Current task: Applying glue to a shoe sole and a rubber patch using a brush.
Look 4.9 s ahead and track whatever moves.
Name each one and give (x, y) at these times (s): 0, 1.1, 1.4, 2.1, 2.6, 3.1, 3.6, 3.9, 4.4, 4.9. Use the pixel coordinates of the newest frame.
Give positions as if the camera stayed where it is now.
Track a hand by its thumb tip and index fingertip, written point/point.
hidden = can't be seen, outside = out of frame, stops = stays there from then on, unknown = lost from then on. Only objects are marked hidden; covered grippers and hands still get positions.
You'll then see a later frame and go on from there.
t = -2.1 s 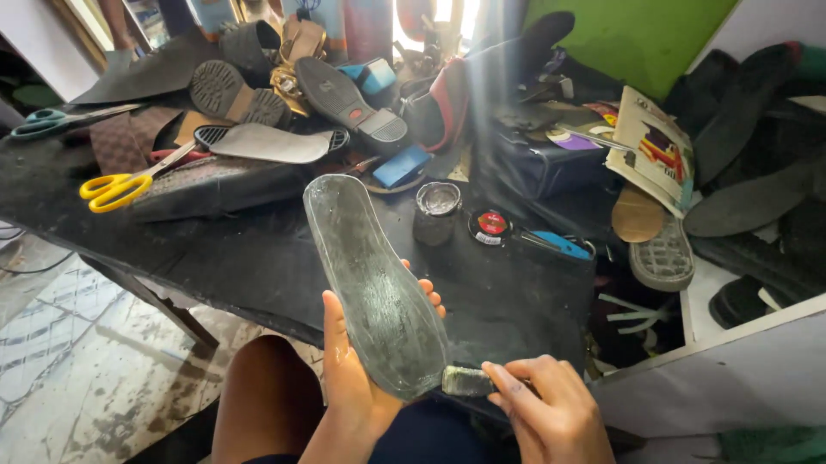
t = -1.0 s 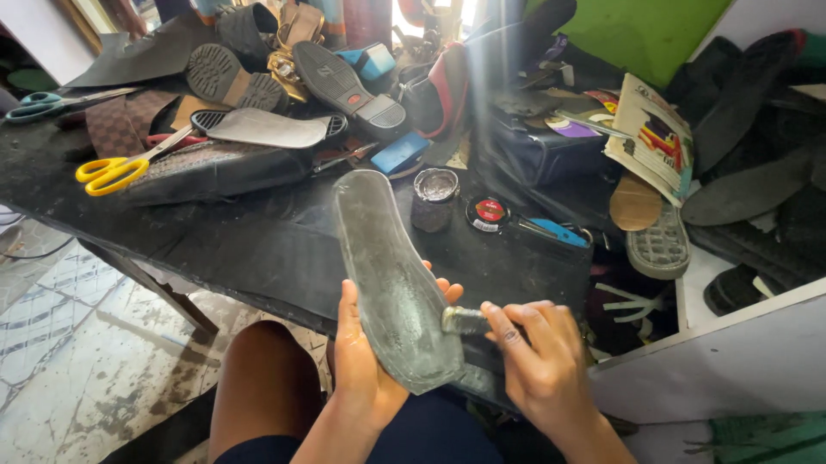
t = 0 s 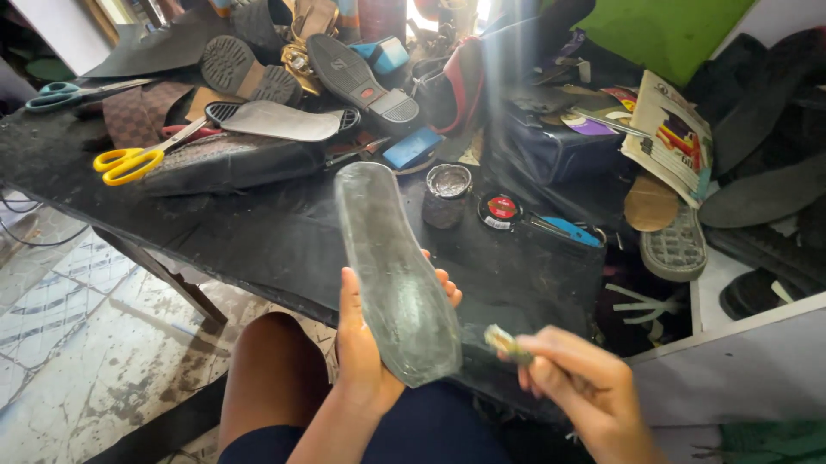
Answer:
grey shoe sole: (395, 277) (397, 276) (378, 275) (362, 257) (375, 256) (374, 258) (332, 250) (225, 248) (343, 113) (396, 110)
wooden-handled glue brush: (519, 352) (478, 320) (471, 363) (444, 364) (450, 359) (483, 341) (542, 348) (555, 337) (552, 333) (537, 334)
left hand: (341, 267)/(419, 253) (347, 271)/(424, 256) (332, 272)/(404, 251) (318, 271)/(382, 232) (336, 273)/(392, 231) (342, 273)/(393, 234) (302, 265)/(348, 226) (172, 266)/(238, 219) (298, 100)/(343, 89) (367, 87)/(362, 81)
right hand: (536, 371)/(514, 344) (487, 337)/(485, 303) (482, 379)/(482, 354) (451, 380)/(458, 361) (459, 376)/(468, 362) (490, 354)/(492, 342) (561, 345)/(515, 339) (555, 348)/(545, 330) (548, 346)/(542, 328) (538, 344)/(530, 327)

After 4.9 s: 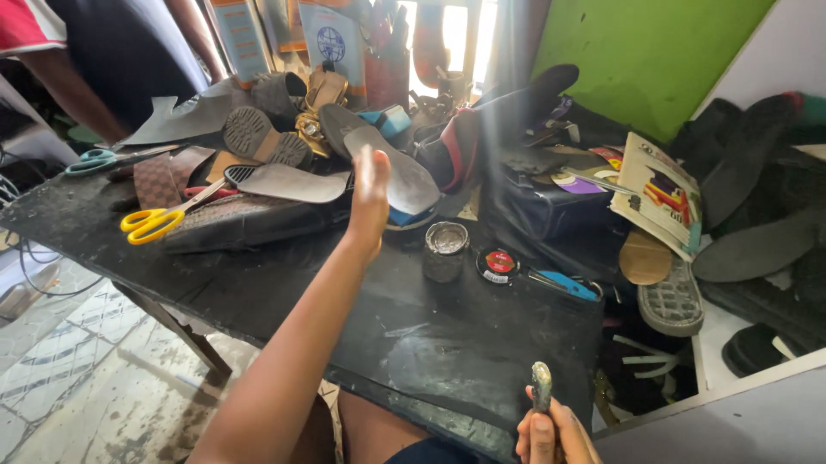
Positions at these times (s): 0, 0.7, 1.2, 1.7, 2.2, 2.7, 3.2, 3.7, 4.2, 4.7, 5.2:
wooden-handled glue brush: (541, 402) (546, 403) (546, 416) (715, 438) (667, 445) (709, 454) (666, 419) (469, 438) (525, 381) (517, 370) (520, 370)
black rubber sheet: (400, 329) (400, 329) (400, 329) (400, 329) (427, 371) (478, 379) (458, 373) (473, 375) (473, 375) (478, 365) (471, 361)
left hand: (370, 154)/(367, 146) (371, 304)/(481, 275) (376, 339)/(455, 284) (238, 296)/(249, 242) (230, 310)/(240, 268) (335, 341)/(367, 287) (339, 335)/(372, 289) (372, 331)/(438, 295) (433, 338)/(387, 241) (441, 364)/(420, 249) (433, 355)/(406, 246)
right hand: (542, 414)/(534, 393) (532, 412)/(553, 386) (532, 429)/(550, 405) (671, 414)/(684, 418) (628, 454)/(637, 452) outside (634, 420)/(653, 404) (469, 454)/(469, 422) (516, 393)/(512, 375) (516, 382)/(514, 373) (518, 383)/(517, 375)

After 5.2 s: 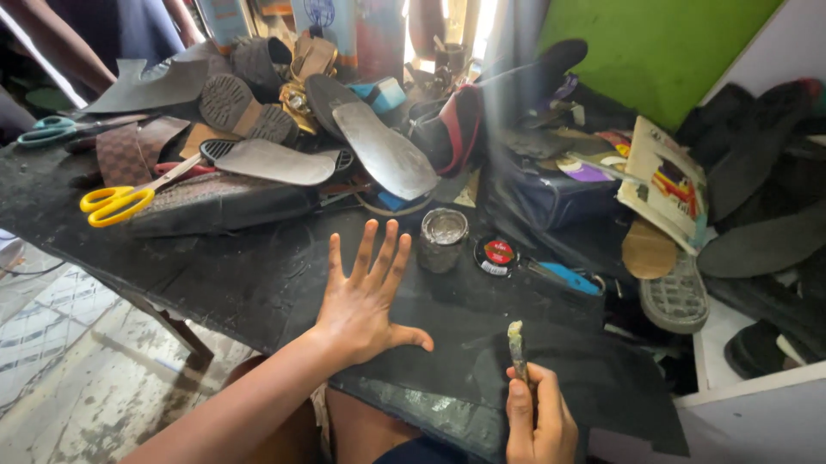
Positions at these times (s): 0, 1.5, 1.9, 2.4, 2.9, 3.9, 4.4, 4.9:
wooden-handled glue brush: (520, 366) (416, 451) (379, 430) stops
left hand: (429, 351)/(402, 235) (392, 337)/(373, 234) (393, 337)/(373, 233) (369, 318)/(360, 226) (320, 313)/(341, 254) (348, 330)/(339, 254) (331, 362)/(332, 265) (312, 363)/(317, 275)
right hand: (517, 380)/(516, 371) (423, 415)/(410, 376) (394, 423)/(385, 370) stops

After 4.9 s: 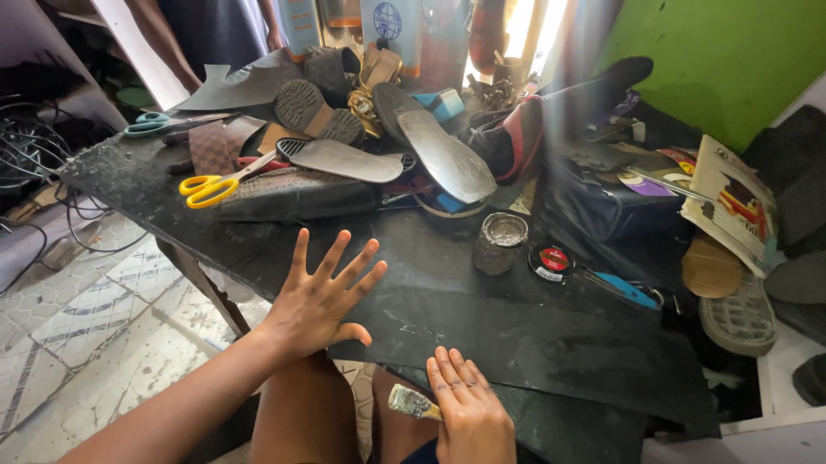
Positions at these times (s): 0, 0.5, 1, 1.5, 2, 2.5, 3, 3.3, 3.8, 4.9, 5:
wooden-handled glue brush: (429, 409) (431, 389) (370, 252) (363, 262) (357, 271) (353, 270) (402, 233) (407, 235) (449, 231) (432, 240) (432, 240)
left hand: (374, 344)/(383, 263) (308, 251)/(312, 210) (305, 242)/(312, 207) (304, 237)/(290, 195) (306, 238)/(292, 195) (303, 241)/(292, 195) (305, 236)/(295, 194) (323, 230)/(306, 197) (322, 228)/(315, 209) (462, 349)/(454, 289) (411, 298)/(380, 247)
right hand: (449, 407)/(434, 358) (456, 392)/(438, 358) (374, 272)/(392, 254) (376, 283)/(383, 269) (369, 293)/(376, 281) (364, 292)/(371, 279) (412, 246)/(412, 244) (417, 250)/(405, 248) (461, 241)/(467, 234) (469, 241)/(381, 239) (467, 234)/(382, 237)

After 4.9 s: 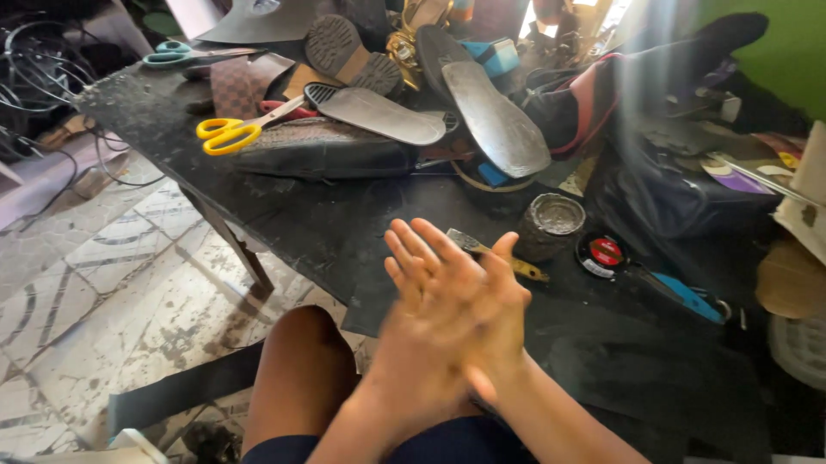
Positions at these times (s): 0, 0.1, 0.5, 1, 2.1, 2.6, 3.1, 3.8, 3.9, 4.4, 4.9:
wooden-handled glue brush: (497, 256) (497, 256) (497, 256) (497, 256) (534, 226) (694, 153) (565, 185) (527, 202) (534, 200) (581, 180) (578, 195)
small glue tin with lid: (550, 227) (550, 227) (550, 227) (546, 226) (460, 194) (476, 206) (482, 212) stops
left hand: (503, 368)/(496, 287) (446, 296)/(415, 229) (399, 268)/(359, 215) (552, 249)/(535, 176) (480, 203)/(465, 158) (484, 188)/(487, 169) (485, 180)/(492, 179) (487, 174)/(495, 195) (485, 174)/(498, 189) (486, 174)/(494, 188) (484, 171)/(494, 179)
right hand: (523, 236)/(418, 220) (521, 228)/(419, 217) (528, 207)/(496, 181) (584, 211)/(581, 202) (540, 242)/(553, 235) (672, 179)/(684, 180) (525, 205)/(540, 194) (502, 222)/(506, 203) (508, 214)/(513, 200) (559, 193)/(578, 185) (555, 190)/(571, 186)

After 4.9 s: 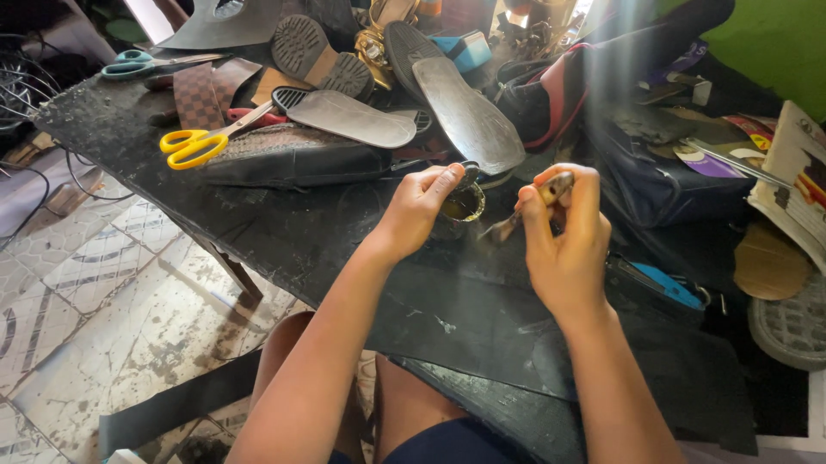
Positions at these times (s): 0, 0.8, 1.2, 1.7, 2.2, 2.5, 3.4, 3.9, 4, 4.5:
wooden-handled glue brush: (525, 210) (788, 149) (591, 187) (390, 274) (370, 290) (445, 272) (427, 289) (478, 284) (484, 276) (428, 264)
left hand: (456, 169)/(468, 176) (465, 211)/(458, 163) (373, 215)/(364, 183) (318, 320)/(312, 297) (346, 336)/(321, 295) (350, 348)/(322, 295) (347, 362)/(319, 298) (353, 356)/(321, 299) (353, 354)/(320, 299) (355, 348)/(320, 298)
right hand: (527, 187)/(543, 182) outside/(802, 151) (626, 177)/(627, 166) (387, 270)/(404, 253) (365, 299)/(383, 289) (426, 277)/(445, 272) (407, 276)/(431, 283) (465, 276)/(484, 277) (461, 275)/(481, 276) (414, 261)/(432, 260)

